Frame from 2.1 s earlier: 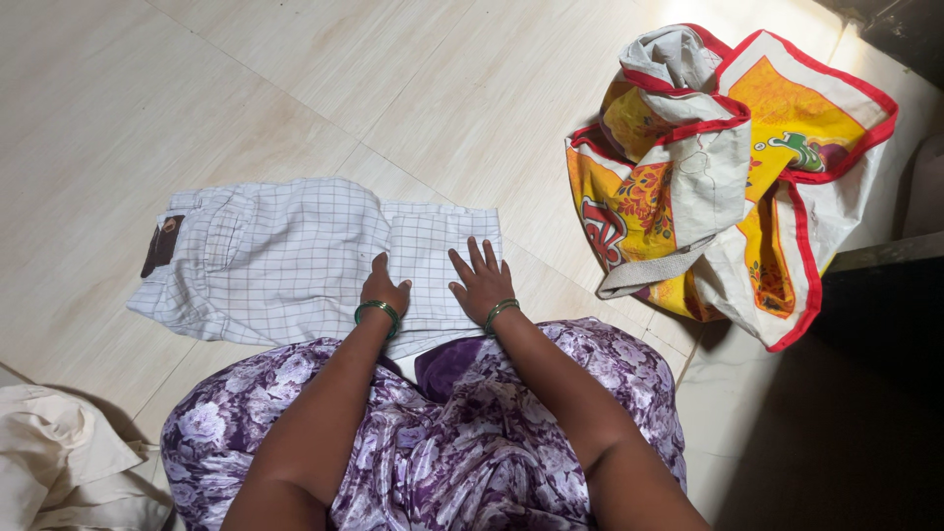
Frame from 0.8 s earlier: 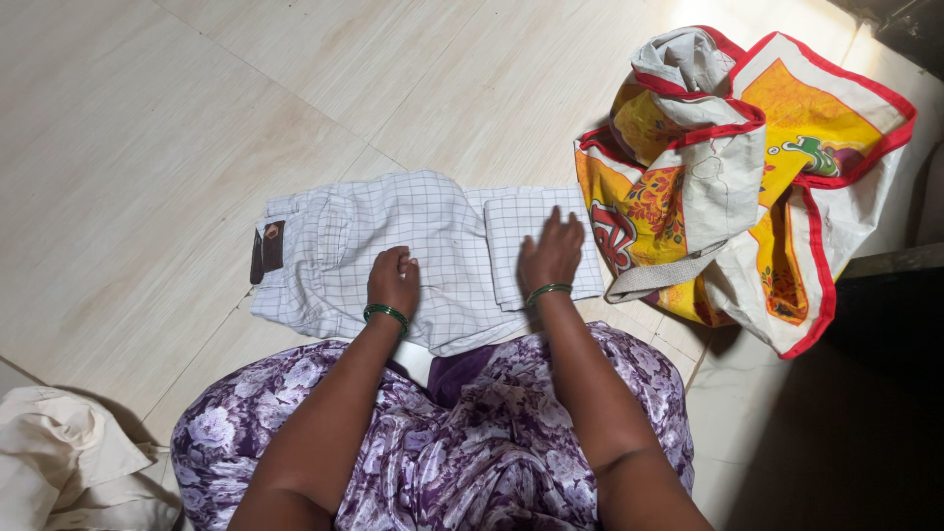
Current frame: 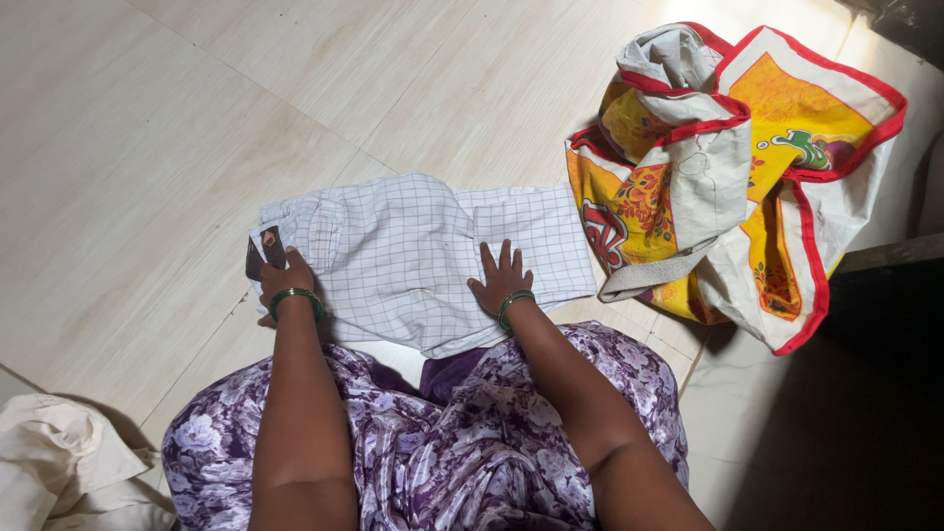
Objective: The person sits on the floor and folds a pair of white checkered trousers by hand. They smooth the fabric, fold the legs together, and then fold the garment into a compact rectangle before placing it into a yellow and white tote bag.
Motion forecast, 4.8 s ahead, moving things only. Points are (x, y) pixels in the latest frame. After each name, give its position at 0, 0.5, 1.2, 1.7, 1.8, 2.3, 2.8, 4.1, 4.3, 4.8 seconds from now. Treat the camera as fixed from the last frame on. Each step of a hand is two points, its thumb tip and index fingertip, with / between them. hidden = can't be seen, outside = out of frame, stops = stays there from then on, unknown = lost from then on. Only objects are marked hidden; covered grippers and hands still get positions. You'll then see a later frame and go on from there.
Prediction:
left hand: (291, 247)/(265, 266) (284, 244)/(275, 248) (420, 280)/(412, 246) (292, 254)/(250, 251) (275, 260)/(246, 270) (282, 253)/(286, 262) (306, 262)/(296, 275) (300, 257)/(241, 272) (303, 250)/(233, 264) (307, 255)/(282, 263)

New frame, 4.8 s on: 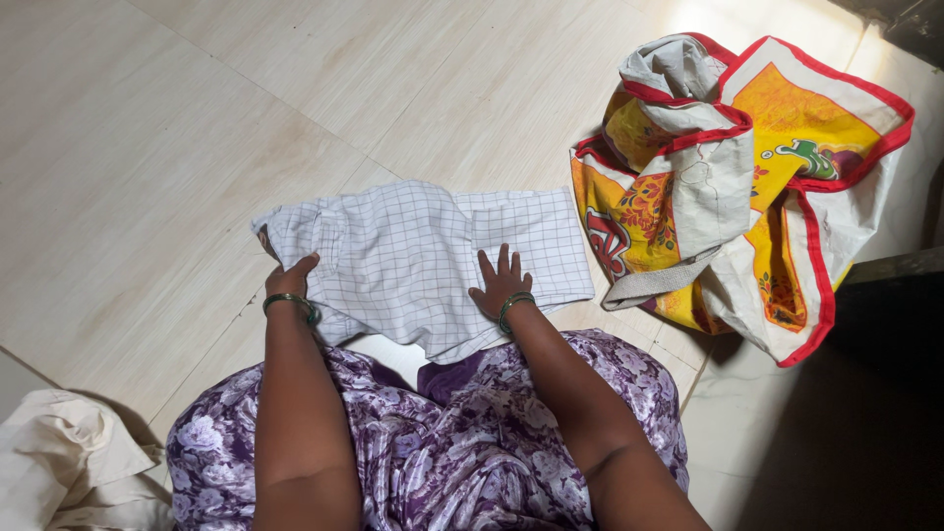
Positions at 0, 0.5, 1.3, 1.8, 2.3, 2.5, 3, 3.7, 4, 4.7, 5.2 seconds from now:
white checkered trousers: (420, 268) (452, 266) (470, 266) (465, 266) (463, 264) (464, 266) (461, 268) (446, 263) (473, 256) (480, 248) (472, 260)
left hand: (317, 257)/(293, 265) (411, 270)/(398, 216) (455, 288)/(457, 241) (489, 336)/(493, 308) (491, 336)/(494, 320) (483, 328)/(486, 311) (412, 273)/(378, 274) (433, 284)/(380, 247) (496, 280)/(445, 235) (519, 263)/(521, 236) (386, 277)/(376, 270)
right hand: (470, 292)/(481, 250) (468, 292)/(481, 250) (474, 252)/(473, 261) (483, 251)/(487, 261) (463, 254)/(481, 259) (471, 260)/(479, 262) (487, 267)/(490, 225) (457, 293)/(453, 255) (443, 290)/(440, 265) (519, 259)/(546, 244) (493, 262)/(519, 235)

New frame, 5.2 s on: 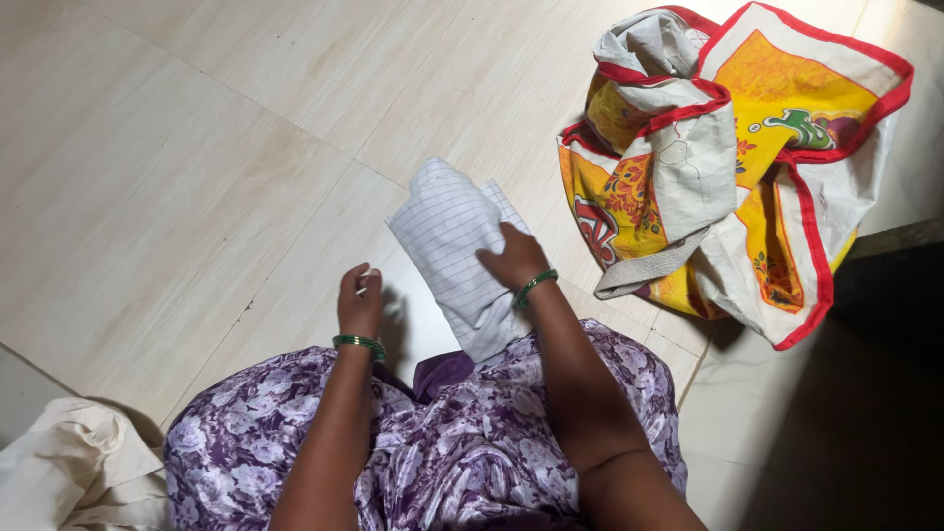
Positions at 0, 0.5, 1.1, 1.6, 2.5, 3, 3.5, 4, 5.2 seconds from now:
white checkered trousers: (457, 254) (400, 287) (428, 262) (440, 258) (428, 258) (425, 258) (425, 257) (347, 268) (316, 280)
left hand: (375, 276)/(367, 270) (339, 294)/(272, 287) (285, 273)/(257, 259) (418, 287)/(390, 233) (401, 282)/(376, 251) (396, 289)/(374, 262) (424, 285)/(404, 257) (326, 298)/(279, 278) (330, 296)/(299, 278)
right hand: (478, 255)/(505, 226) (484, 254)/(516, 221) (556, 219)/(578, 198) (474, 273)/(494, 230) (476, 273)/(496, 227) (489, 268)/(503, 219) (509, 250)/(510, 243) (474, 241)/(476, 228) (465, 274)/(467, 246)

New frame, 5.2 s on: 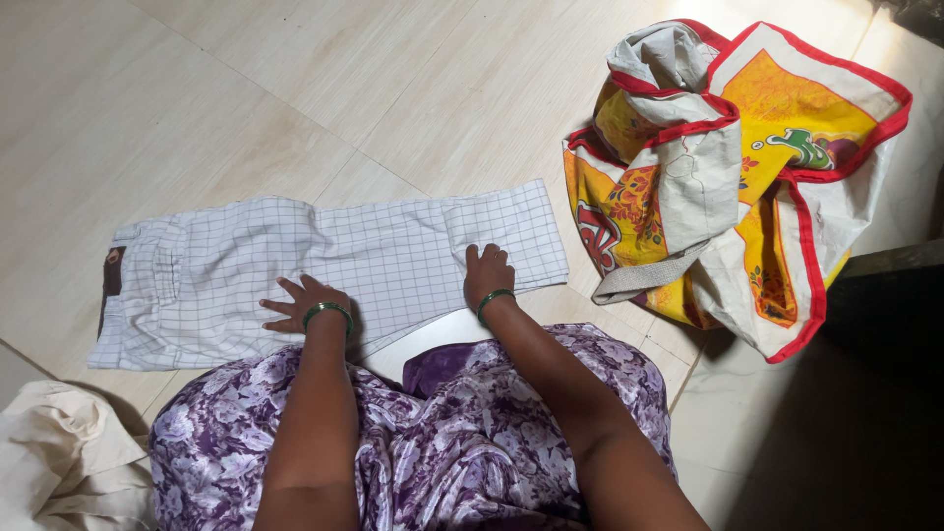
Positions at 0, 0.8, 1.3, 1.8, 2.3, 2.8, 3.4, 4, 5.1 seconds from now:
white checkered trousers: (322, 274) (314, 275) (314, 272) (312, 271) (313, 275) (328, 274) (386, 272) (328, 275) (338, 270)
left hand: (334, 291)/(303, 271) (311, 291)/(282, 273) (392, 289)/(369, 262) (394, 286)/(370, 259) (396, 285)/(371, 259) (402, 285)/(375, 257) (465, 273)/(462, 267) (391, 266)/(369, 263) (395, 270)/(367, 246)
right hand: (473, 277)/(476, 249) (583, 219)/(595, 199) (553, 258)/(565, 205) (567, 247)/(572, 232) (572, 233)/(580, 229) (690, 212)/(691, 203) (703, 208)/(706, 180) (445, 265)/(451, 247) (530, 215)/(564, 193)

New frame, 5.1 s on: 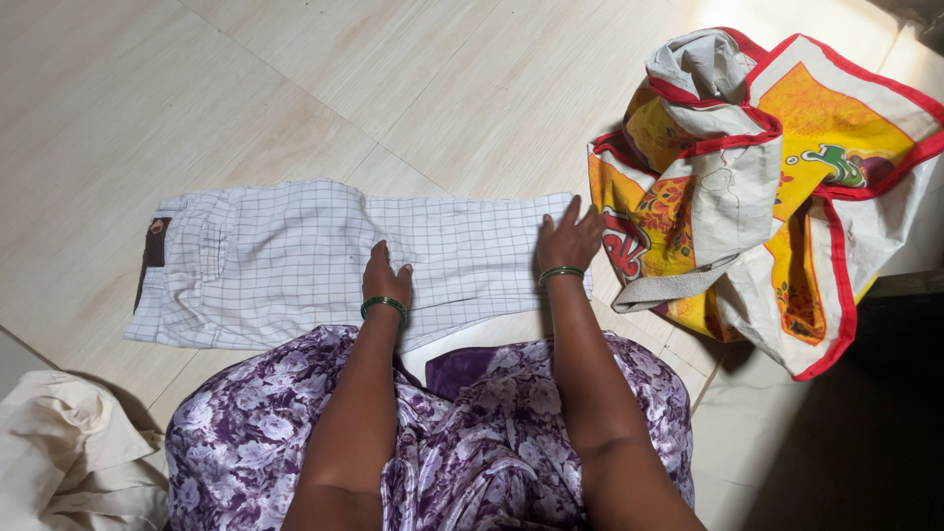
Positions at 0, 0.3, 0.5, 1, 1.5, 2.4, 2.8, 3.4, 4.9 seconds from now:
right hand: (546, 217)/(581, 195) (462, 256)/(473, 220) (464, 262)/(469, 228) (483, 250)/(490, 221) (481, 249)/(489, 220) (481, 248)/(489, 219) (481, 248)/(489, 219) (490, 254)/(493, 227) (563, 253)/(585, 245)

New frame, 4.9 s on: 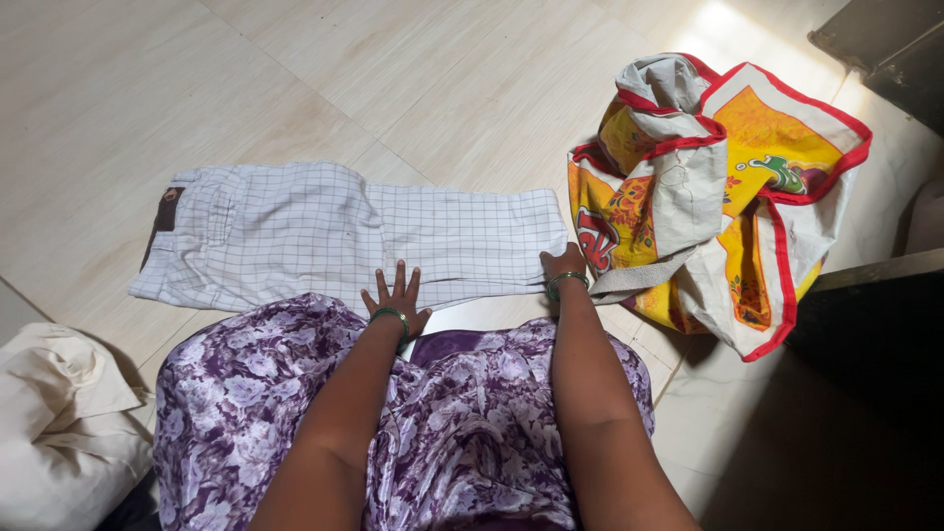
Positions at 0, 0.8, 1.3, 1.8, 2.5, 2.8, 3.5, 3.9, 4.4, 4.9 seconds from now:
white checkered trousers: (351, 243) (366, 243) (340, 237) (337, 239) (333, 241) (333, 240) (333, 242) (337, 239) (361, 240) (374, 238)
left hand: (429, 310)/(417, 268) (444, 332)/(439, 278) (450, 329)/(439, 278) (451, 330)/(439, 279) (450, 334)/(431, 315) (452, 333)/(429, 319) (453, 334)/(429, 320) (442, 333)/(431, 304) (442, 336)/(432, 294) (438, 320)/(427, 284)
right hand: (542, 255)/(563, 250) (557, 233)/(559, 221) (458, 257)/(457, 235) (443, 264)/(436, 245) (412, 287)/(405, 268) (436, 267)/(442, 237) (420, 280)/(420, 248) (432, 276)/(430, 246) (474, 281)/(474, 249) (457, 271)/(463, 237)

